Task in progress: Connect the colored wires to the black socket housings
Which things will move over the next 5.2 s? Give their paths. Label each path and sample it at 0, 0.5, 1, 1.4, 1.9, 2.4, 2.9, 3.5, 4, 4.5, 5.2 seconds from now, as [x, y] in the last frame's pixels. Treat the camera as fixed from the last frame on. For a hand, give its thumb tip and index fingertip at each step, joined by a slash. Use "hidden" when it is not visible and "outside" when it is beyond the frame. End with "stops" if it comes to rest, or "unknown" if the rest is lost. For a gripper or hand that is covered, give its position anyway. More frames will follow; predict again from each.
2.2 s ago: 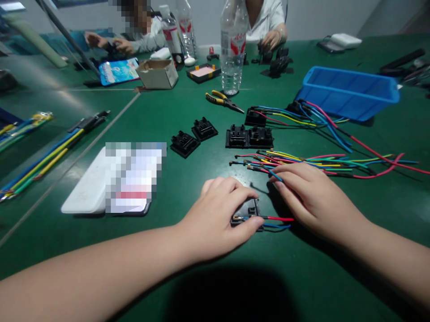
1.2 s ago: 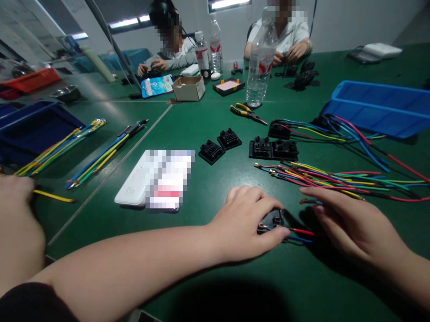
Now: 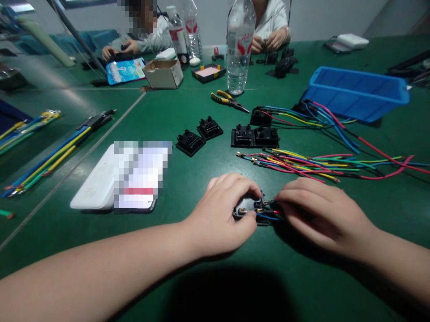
black socket housing with wires: [251, 208] [253, 209] [255, 208] [258, 207] [258, 207] [260, 208] [260, 207] [263, 208] [266, 208] stops
left hand: [250, 211]/[260, 200] [255, 214]/[261, 203] [261, 214]/[266, 202] [262, 214]/[267, 203] [261, 214]/[267, 203] [261, 214]/[267, 202] [261, 214]/[266, 202] [261, 216]/[267, 203] [261, 214]/[271, 203] [261, 214]/[270, 205] [262, 214]/[269, 206]
right hand: [286, 209]/[273, 204] [286, 207]/[272, 204] [283, 209]/[273, 206] [285, 211]/[267, 205] [285, 207]/[271, 202] [285, 206]/[273, 202] [285, 205]/[276, 203] [291, 211]/[291, 220] [289, 211]/[283, 216] [289, 213]/[273, 207] [291, 210]/[282, 216]

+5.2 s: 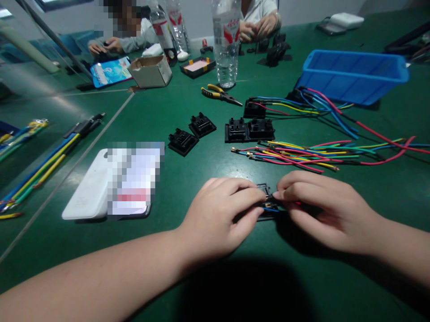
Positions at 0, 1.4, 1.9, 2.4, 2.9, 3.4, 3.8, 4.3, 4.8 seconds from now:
black socket housing with wires: [264, 203] [263, 203] [263, 203] [262, 203] [263, 203] [259, 196] [256, 201] stops
light blue wire: [277, 199] [276, 199] [275, 199] [274, 199] [274, 199] [276, 197] [273, 196] [287, 194] [275, 200]
left hand: [259, 210]/[266, 201] [258, 209]/[266, 200] [259, 209]/[266, 201] [259, 209]/[265, 201] [259, 208]/[266, 200] [259, 210]/[268, 200] [259, 209]/[265, 191] [244, 205]/[262, 190] [245, 207]/[261, 195]
right hand: [289, 203]/[280, 211] [288, 205]/[279, 210] [288, 207]/[275, 209] [288, 209]/[272, 209] [288, 208]/[267, 208] [288, 207]/[273, 206] [287, 209]/[272, 209] [286, 213]/[273, 213] [283, 216]/[271, 216]

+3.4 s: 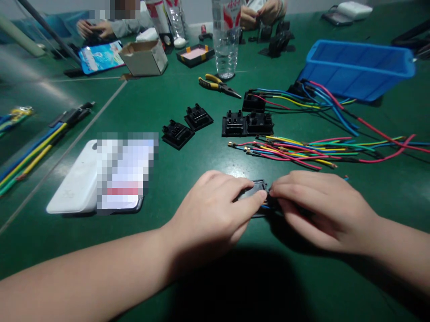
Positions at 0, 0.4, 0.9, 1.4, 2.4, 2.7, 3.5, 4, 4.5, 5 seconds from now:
black socket housing with wires: [254, 192] [251, 197] [250, 198] [250, 200] [247, 205] [246, 204] [247, 205] [249, 203] [249, 201] [250, 205]
light blue wire: [272, 194] [269, 193] [283, 191] [270, 197] [279, 196] [279, 197] [282, 197] [280, 196] [269, 199] [272, 200]
left hand: [253, 207]/[263, 197] [253, 206]/[260, 187] [238, 201]/[258, 186] [239, 204]/[256, 191] [251, 212]/[263, 194] [245, 209]/[262, 194] [239, 210]/[262, 195] [240, 207]/[261, 192] [247, 204]/[257, 191] [257, 204]/[257, 194]
right hand: [284, 205]/[268, 203] [282, 207]/[267, 206] [282, 210]/[268, 210] [278, 213]/[266, 213] [275, 216]/[256, 212] [273, 213]/[254, 209] [272, 215]/[252, 212] [273, 216]/[256, 214] [283, 209]/[264, 210] [287, 215]/[270, 216]

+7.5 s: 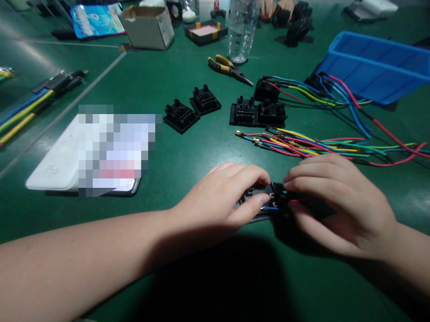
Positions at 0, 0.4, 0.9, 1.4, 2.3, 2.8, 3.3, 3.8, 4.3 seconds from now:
black socket housing with wires: [259, 197] [264, 188] [277, 194] [274, 189] [275, 184] [268, 189] [259, 185] [262, 185] [264, 195]
light blue wire: [286, 191] [287, 190] [283, 189] [280, 191] [284, 186] [286, 183] [296, 190] stops
left hand: [265, 197]/[268, 188] [275, 224]/[274, 198] [266, 213]/[275, 198] [279, 235]/[284, 211] [271, 225]/[285, 203] [263, 199]/[276, 184] [256, 196]/[264, 176] [254, 194]/[264, 176] [256, 200]/[268, 186]
right hand: [289, 204]/[279, 196] [300, 180]/[292, 178] [289, 192]/[281, 194] [288, 192]/[282, 198] [291, 192]/[286, 203] [306, 181]/[298, 191] [298, 159]/[298, 135] [299, 159]/[282, 149] [290, 173]/[282, 177]

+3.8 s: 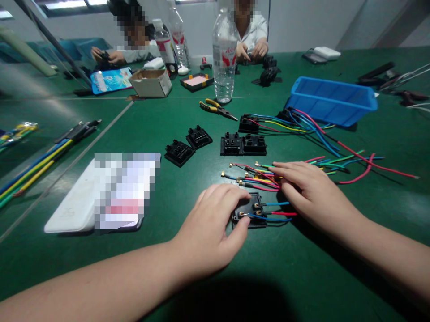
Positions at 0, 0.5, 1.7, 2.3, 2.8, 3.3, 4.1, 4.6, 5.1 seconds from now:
black socket housing with wires: [249, 210] [252, 219] [253, 217] [254, 217] [253, 217] [253, 218] stops
yellow wire: hidden hidden hidden hidden [260, 169] [266, 170] [255, 188] [257, 197] [258, 199]
bunch of loose colored wires: [286, 174] [282, 177] [278, 174] [276, 174] [277, 173] [277, 174] [283, 176] stops
left hand: [244, 218]/[251, 201] [246, 224]/[256, 210] [248, 225]/[255, 213] [249, 227]/[255, 213] [249, 227]/[255, 214] [248, 224]/[255, 213] [248, 200]/[243, 190] [237, 188]/[234, 187] [246, 202]/[244, 203]
right hand: [281, 181]/[267, 172] [273, 196]/[269, 199] [278, 188]/[264, 179] [280, 188]/[264, 178] [276, 188]/[264, 183] [280, 186]/[266, 178] [281, 215]/[257, 199] [278, 216]/[255, 208] [280, 209]/[261, 202]

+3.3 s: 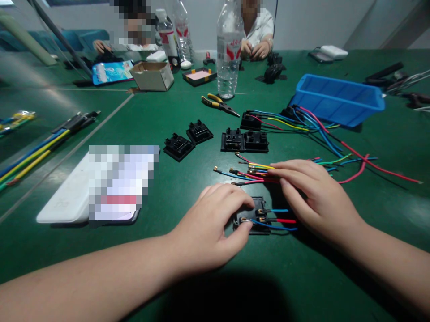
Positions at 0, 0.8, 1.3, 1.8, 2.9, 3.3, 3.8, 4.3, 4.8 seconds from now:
yellow wire: [267, 167] [256, 185] [257, 194] [258, 197] [259, 196] [256, 197] [272, 218] [266, 209] [264, 209]
left hand: [247, 222]/[254, 211] [248, 197]/[243, 186] [237, 184]/[234, 184] [246, 198]/[243, 200] [241, 196]/[241, 192] [241, 201]/[245, 197] [249, 213]/[259, 218] [244, 209]/[255, 210] [243, 210]/[254, 211]
right hand: [282, 185]/[267, 175] [281, 214]/[257, 197] [279, 214]/[254, 205] [280, 207]/[262, 200] [278, 208]/[262, 199] [283, 210]/[259, 200] [284, 222]/[268, 215] [281, 219]/[270, 217] [277, 220]/[269, 221]

